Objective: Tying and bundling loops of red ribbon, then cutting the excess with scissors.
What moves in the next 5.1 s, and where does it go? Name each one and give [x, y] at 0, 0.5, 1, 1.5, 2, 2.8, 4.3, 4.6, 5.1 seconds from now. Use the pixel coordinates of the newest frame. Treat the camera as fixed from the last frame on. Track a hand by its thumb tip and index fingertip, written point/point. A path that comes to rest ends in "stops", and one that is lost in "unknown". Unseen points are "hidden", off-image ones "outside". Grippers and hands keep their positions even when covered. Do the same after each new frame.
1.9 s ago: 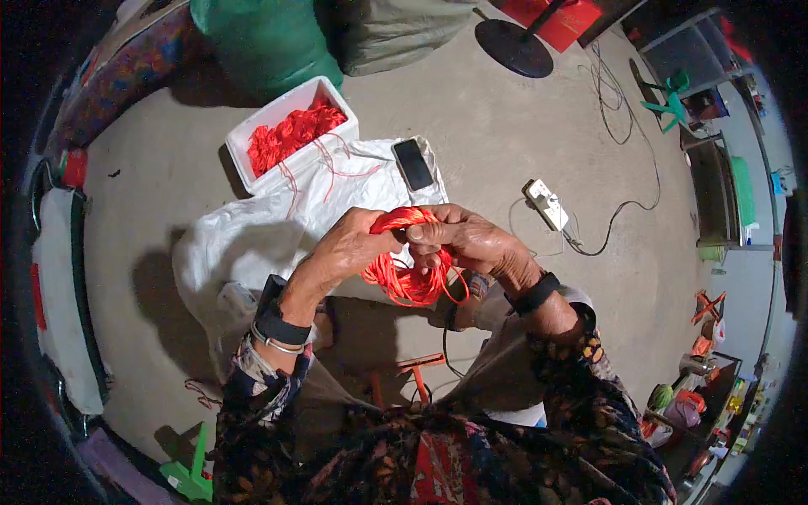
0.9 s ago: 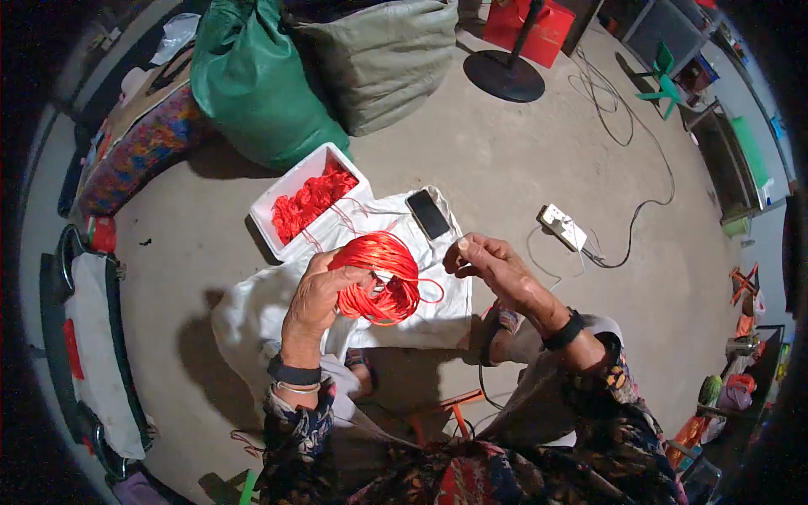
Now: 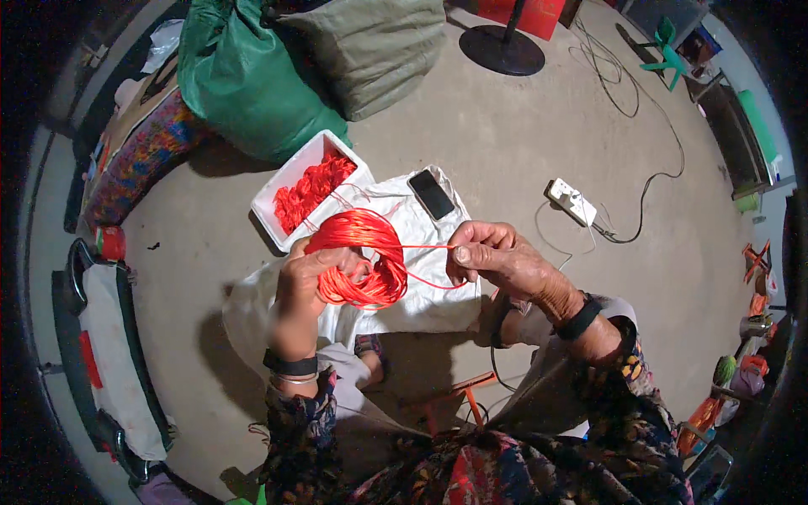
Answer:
coil of red ribbon: [359, 258] [323, 282] [335, 331] [337, 346] [345, 387] [366, 404] [425, 364] [420, 365] [470, 417]
left hand: [336, 249]/[339, 254] [296, 264]/[292, 293] [312, 300]/[319, 318] [311, 323]/[316, 350] [342, 470]/[352, 421] [348, 437]/[357, 392] [429, 385]/[447, 360] [432, 395]/[439, 349] [471, 426]/[473, 421]
right hand: [459, 251]/[457, 261] [474, 254]/[461, 275] [510, 250]/[503, 269] [503, 308]/[499, 318] [428, 380]/[402, 388] [492, 236]/[463, 242] [456, 270]/[450, 291] [458, 263]/[450, 285] [480, 251]/[464, 272]

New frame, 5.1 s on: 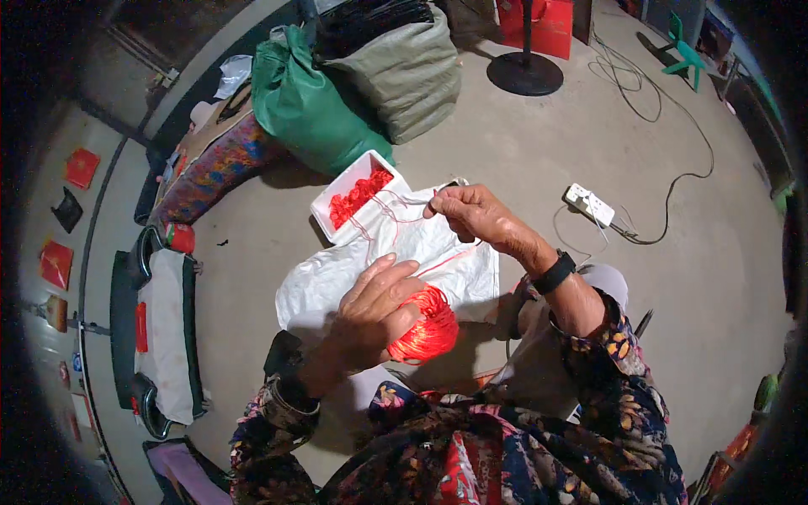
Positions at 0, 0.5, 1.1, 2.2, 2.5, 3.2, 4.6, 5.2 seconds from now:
coil of red ribbon: [423, 324] [433, 321] [440, 323] [444, 329] [445, 333] [442, 337] [440, 345] [416, 324]
left hand: [418, 326]/[413, 312] [425, 322]/[421, 314] [431, 325]/[430, 317] [430, 337]/[427, 331] [431, 343]/[426, 334] [430, 347]/[428, 334] [420, 357]/[419, 351] [417, 315]/[416, 301]
right hand: [437, 200]/[430, 218] [469, 164]/[457, 180] [474, 159]/[461, 178] [483, 145]/[467, 162] [487, 144]/[468, 158] [494, 138]/[476, 148] [494, 139]/[477, 147] [435, 218]/[434, 222]

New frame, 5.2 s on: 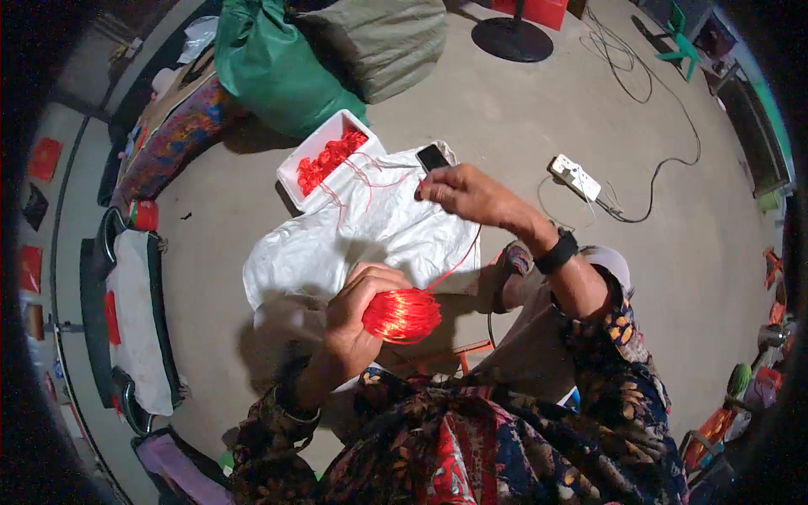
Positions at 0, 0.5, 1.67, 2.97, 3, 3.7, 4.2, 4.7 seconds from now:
coil of red ribbon: [403, 316] [388, 305] [360, 254] [317, 255] [318, 257] [351, 269] [375, 288] [388, 299]
left hand: [406, 307]/[403, 291] [392, 299]/[384, 282] [337, 250]/[350, 230] [302, 242]/[311, 248] [303, 244]/[314, 250] [311, 248]/[349, 250] [358, 255]/[384, 268] [385, 276]/[406, 286]
right hand: [421, 192]/[418, 195] [384, 237]/[387, 249] [440, 197]/[451, 196] [428, 219]/[428, 233] [430, 214]/[430, 230] [455, 169]/[453, 185] [460, 156]/[456, 172] [460, 155]/[448, 170]

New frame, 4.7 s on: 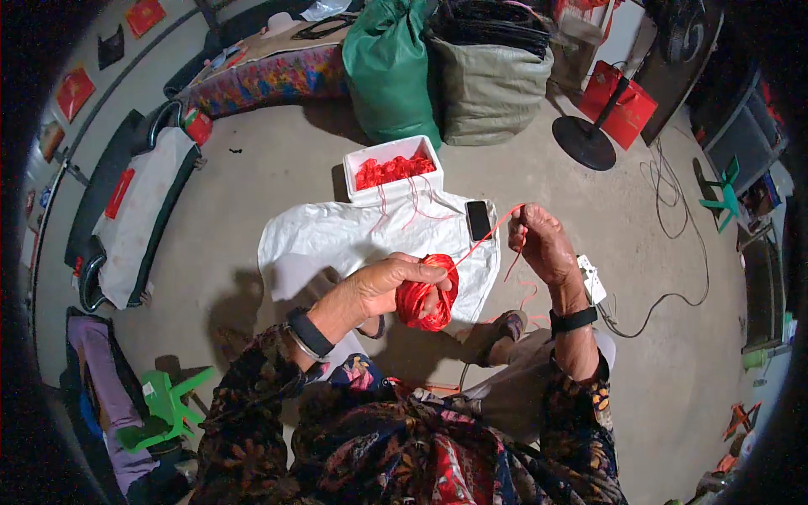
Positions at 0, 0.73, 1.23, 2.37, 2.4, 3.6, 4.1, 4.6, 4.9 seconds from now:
coil of red ribbon: [427, 292] [442, 293] [453, 291] [406, 259] [407, 259] [413, 270] [423, 288] stops
left hand: [439, 269]/[446, 287] [447, 280]/[458, 288] [451, 277]/[463, 282] [412, 248]/[418, 249] [412, 248]/[417, 249] [409, 250]/[417, 254] [424, 269]/[429, 271] stops
right hand: [530, 208]/[515, 216] [540, 206]/[524, 217] [545, 204]/[525, 217] [440, 280]/[429, 271] [439, 282]/[427, 271] [440, 265]/[440, 267] [464, 240]/[466, 248] [449, 262]/[454, 268] [441, 282]/[444, 283]

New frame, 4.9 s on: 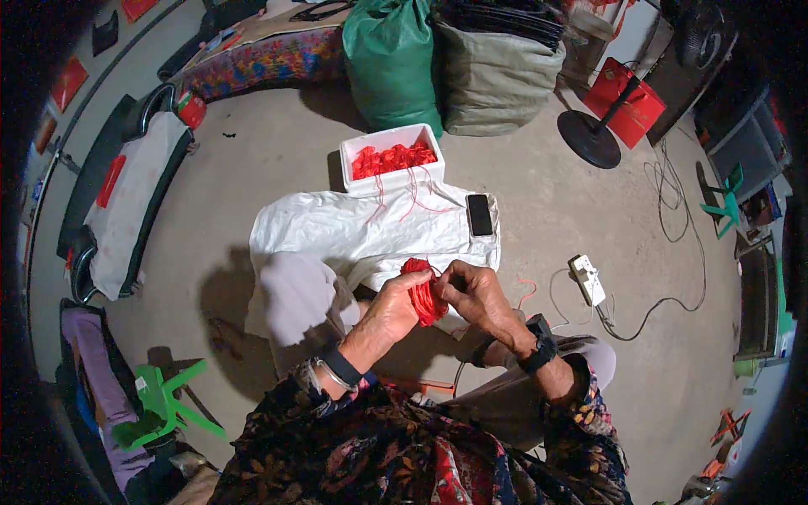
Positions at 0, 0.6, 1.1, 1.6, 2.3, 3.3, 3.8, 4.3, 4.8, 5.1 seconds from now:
coil of red ribbon: [423, 292] [418, 290] [420, 313] [428, 309] [420, 325] [433, 301] [422, 322] [425, 323] stops
left hand: [424, 272]/[434, 272] [427, 273]/[431, 275] [434, 318]/[431, 318] [439, 300]/[440, 299] [436, 330]/[438, 329] [409, 300]/[419, 278] [449, 281]/[450, 265] [460, 323]/[458, 278] [449, 329]/[450, 284] [446, 323]/[445, 315]
right hand: [443, 287]/[445, 288] [440, 296]/[441, 291] [447, 320]/[425, 284] [468, 280]/[465, 254] [445, 316]/[438, 297] [458, 285]/[457, 275] [441, 317]/[437, 300] [439, 315]/[436, 292] [433, 309]/[434, 293] [438, 307]/[441, 293]

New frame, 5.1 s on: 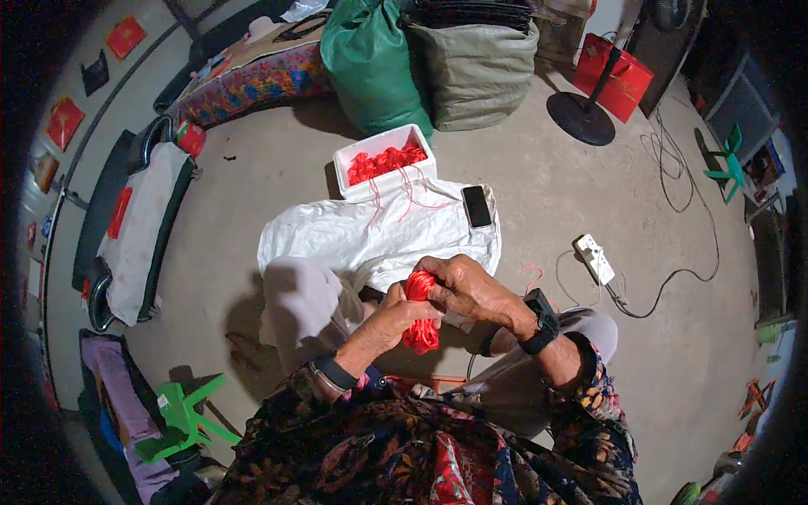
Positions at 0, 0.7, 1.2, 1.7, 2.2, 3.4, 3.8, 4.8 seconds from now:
coil of red ribbon: [420, 312] [422, 311] [422, 308] [420, 309] [423, 302] [404, 238] [393, 238] [367, 246]
left hand: [437, 310]/[436, 302] [435, 303]/[436, 301] [436, 305]/[442, 296] [442, 308]/[442, 298] [440, 304]/[442, 301] [425, 230]/[414, 235] [404, 220]/[397, 236] [372, 231]/[370, 245]
right hand: [424, 292]/[426, 279] [428, 290]/[430, 275] [425, 287]/[427, 272] [427, 287]/[427, 273] [437, 287]/[436, 275] [588, 234]/[579, 221] [577, 313]/[573, 311] [523, 300]/[527, 304]

